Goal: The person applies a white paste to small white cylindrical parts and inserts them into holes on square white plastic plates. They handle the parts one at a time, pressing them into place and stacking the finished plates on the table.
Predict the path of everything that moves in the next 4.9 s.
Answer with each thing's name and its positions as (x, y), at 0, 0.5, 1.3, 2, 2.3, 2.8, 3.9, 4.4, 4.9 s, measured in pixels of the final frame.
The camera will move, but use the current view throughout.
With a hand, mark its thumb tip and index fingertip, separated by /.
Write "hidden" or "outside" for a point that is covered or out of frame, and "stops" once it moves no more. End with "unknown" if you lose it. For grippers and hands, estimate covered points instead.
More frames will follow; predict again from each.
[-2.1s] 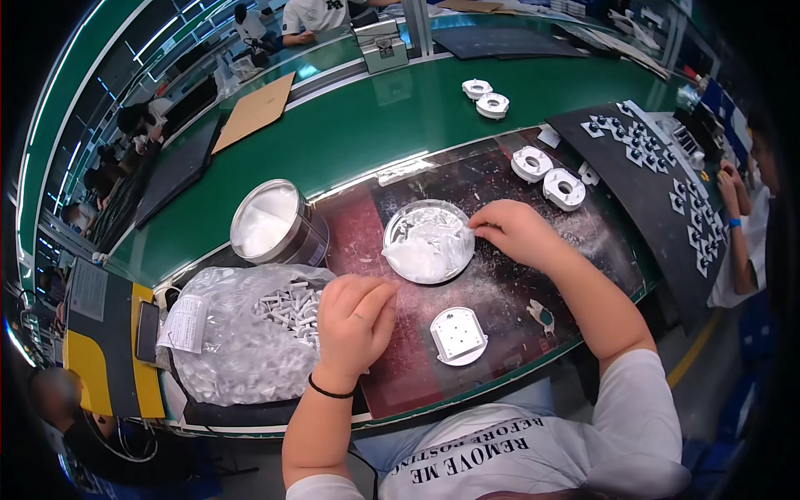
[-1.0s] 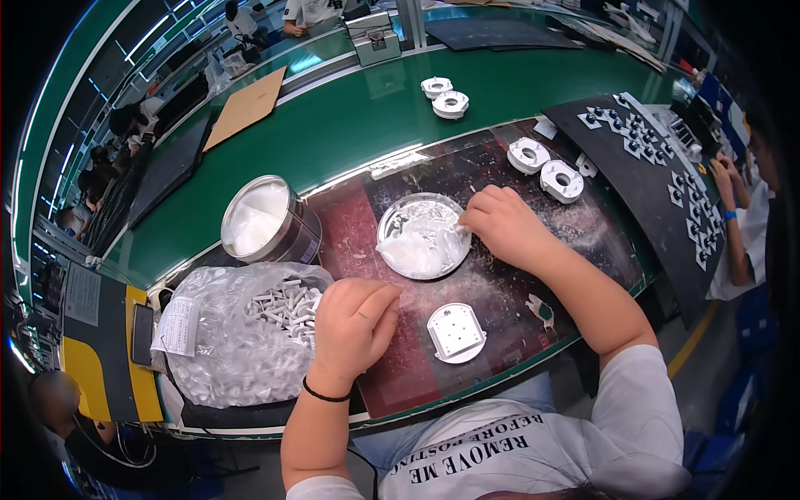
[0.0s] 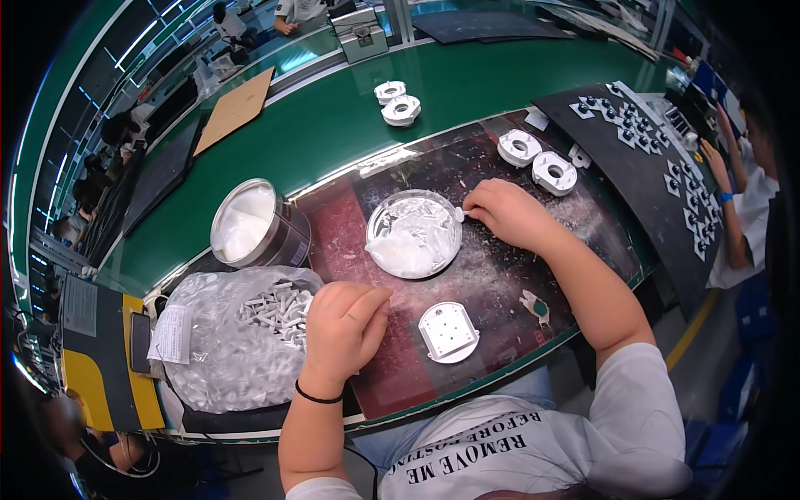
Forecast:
small white pin with round head: (460, 214) (462, 211) (477, 176) (534, 123) (526, 116) (466, 276) (450, 300) stops
white round housing with center hole: (401, 111) (401, 111) (357, 118) (445, 160) (488, 185) stops
white round housing with center hole: (390, 92) (390, 92) (347, 103) (455, 122) (485, 131) stops
left hand: (382, 304)/(387, 293) (382, 305)/(386, 293) (365, 128)/(339, 106) (462, 157)/(451, 128) (506, 161)/(486, 130) (409, 322)/(388, 256) (457, 362)/(419, 283) stops
right hand: (473, 214)/(473, 208) (475, 211)/(473, 206) (487, 188)/(486, 177) (542, 137)/(539, 127) (530, 134)/(524, 125) (472, 285)/(459, 273) (460, 308)/(447, 299) (463, 310)/(452, 300) (496, 267)/(466, 265)

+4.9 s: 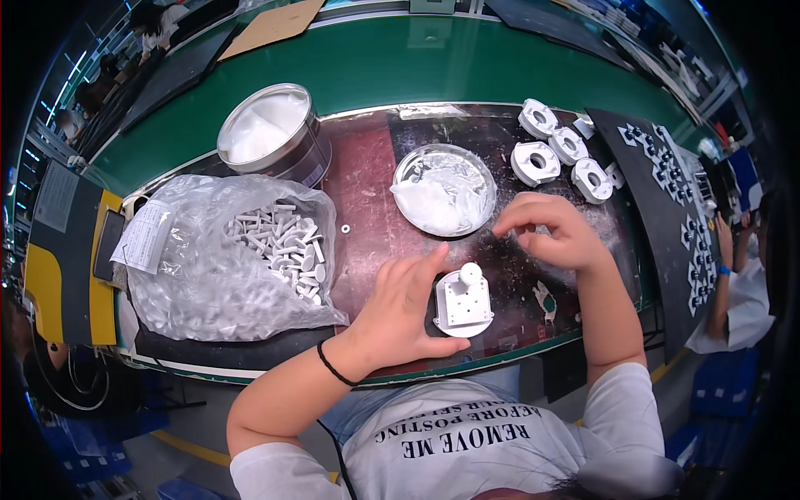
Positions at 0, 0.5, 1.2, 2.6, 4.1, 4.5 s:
white round housing with square plate fitted: (464, 304) (464, 304) (444, 279) (320, 40) stops
small white pin with round head: (470, 274) (467, 275) (442, 245) (304, 33) stops
white round housing with center hole: (536, 164) (536, 164) (536, 164) (513, 197) (465, 324) (464, 322)
left hand: (456, 342)/(447, 241) (456, 343)/(449, 241) (453, 303)/(428, 206) (487, 260)/(468, 149) (463, 363)/(482, 279) (464, 358)/(482, 273)
right hand: (524, 249)/(497, 238) (509, 275)/(479, 274) (533, 234)/(517, 221) (518, 233)/(515, 187) (613, 143)/(638, 145) (611, 136)/(638, 143)

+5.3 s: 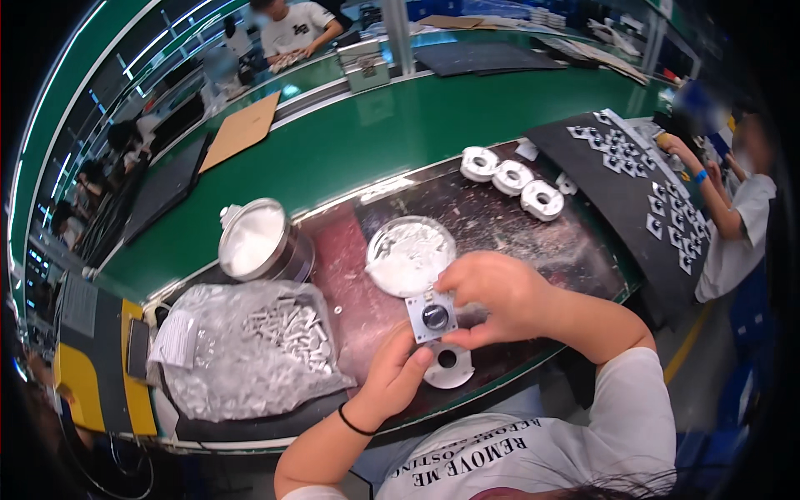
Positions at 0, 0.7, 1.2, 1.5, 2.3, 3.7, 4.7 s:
square white plate with black ring: (432, 316) (466, 329) (449, 354) (451, 355) (449, 352) (440, 358) (440, 358)
small white pin with round head: hidden hidden hidden hidden hidden (331, 290) (446, 216)
left hand: (425, 350)/(434, 323) (445, 382)/(435, 309) (461, 387)/(433, 300) (463, 387)/(437, 302) (458, 386)/(437, 304) (329, 312)/(322, 307) (408, 338)/(414, 323)
right hand: (452, 333)/(455, 297) (482, 363)/(449, 315) (461, 380)/(447, 358) (463, 379)/(453, 360) (472, 392)/(462, 367) (481, 359)/(468, 347) (455, 214)/(454, 208)

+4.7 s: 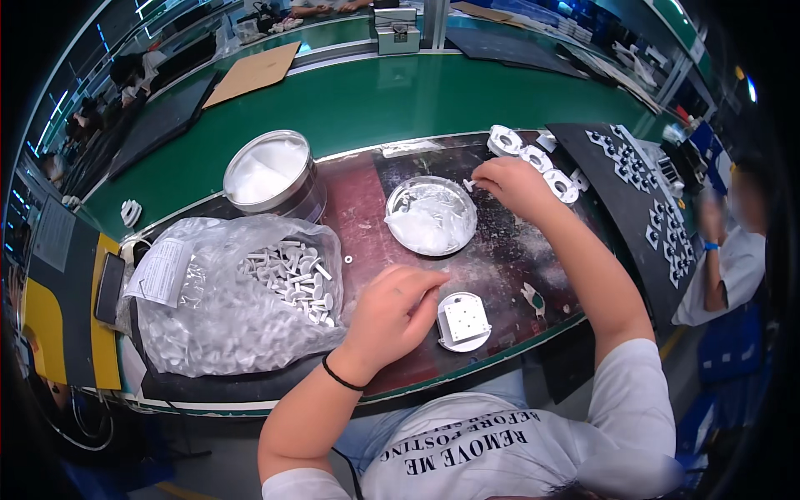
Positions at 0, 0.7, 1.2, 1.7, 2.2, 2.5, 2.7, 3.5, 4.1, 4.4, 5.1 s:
white round housing with center hole: (464, 322) (464, 322) (464, 322) (464, 322) (462, 323) (463, 323) (463, 324) (456, 280) (449, 247) (379, 110) (344, 125)
square white plate with black ring: (465, 319) (465, 319) (465, 319) (465, 319) (464, 319) (464, 320) (465, 322) (456, 276) (448, 243) (375, 106) (342, 120)
small white pin with round head: (469, 185) (464, 190) (465, 190) (491, 225) (483, 284) (473, 289) (470, 292) (464, 296) (432, 219) (360, 99) (333, 111)
left hand: (430, 295)/(441, 279) (438, 300)/(447, 286) (436, 300)/(446, 287) (454, 326)/(448, 259) (456, 358)/(446, 251) stops
right hand: (481, 184)/(480, 178) (479, 188)/(469, 184) (483, 189)/(473, 186) (490, 242)/(485, 233) (478, 302)/(471, 289) (470, 306)/(463, 291) (468, 306)/(463, 293) (505, 298)/(491, 280) (534, 298)/(529, 291) (529, 311)/(523, 302) (545, 253)/(553, 221)

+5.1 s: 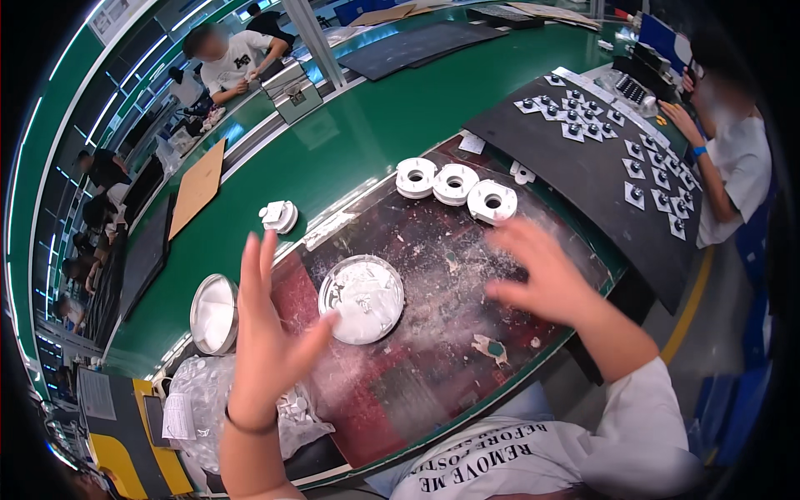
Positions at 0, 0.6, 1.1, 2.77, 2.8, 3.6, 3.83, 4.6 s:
white round housing with center hole: (492, 203) (463, 309) (446, 390) (427, 383) (427, 383) (427, 383) (427, 383) (443, 383)
square white plate with black ring: (635, 195) (635, 195) (635, 195) (618, 191) (617, 193) (595, 232) (543, 303) (436, 386)
left hand: (322, 310)/(249, 231) (408, 424)/(370, 368) (438, 425)/(418, 368) (289, 387)/(280, 372) (289, 388)/(280, 372) (292, 388)/(285, 379) (287, 394)/(278, 383) (450, 415)/(399, 355)
right hand: (494, 289)/(493, 247) (494, 283)/(453, 293) (422, 376)/(443, 372) (618, 204)/(633, 193) (617, 208)/(631, 195) (600, 249)/(607, 245) (558, 304)/(554, 294) (439, 372)/(445, 359)

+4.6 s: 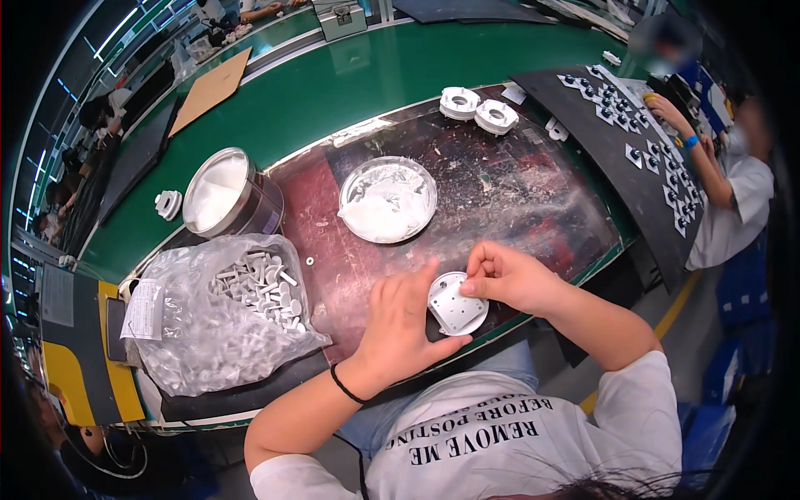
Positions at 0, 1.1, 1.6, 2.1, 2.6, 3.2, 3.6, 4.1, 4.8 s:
small white pin with round head: hidden hidden hidden hidden hidden (266, 260) (381, 264) (383, 276) (432, 171)
left hand: (460, 341)/(429, 257) (463, 346)/(441, 262) (462, 345)/(444, 265) (463, 346)/(443, 265) (273, 269)/(264, 252) (260, 264)/(258, 262) (364, 280)/(352, 274) (390, 292)/(380, 284) (404, 301)/(404, 271)
right hand: (461, 288)/(466, 277) (466, 296)/(473, 279) (465, 302)/(473, 282) (474, 344)/(469, 321) (536, 292)/(539, 244) (546, 262)/(544, 247) (451, 307)/(440, 294) (405, 291)/(400, 276) (443, 172)/(438, 164)

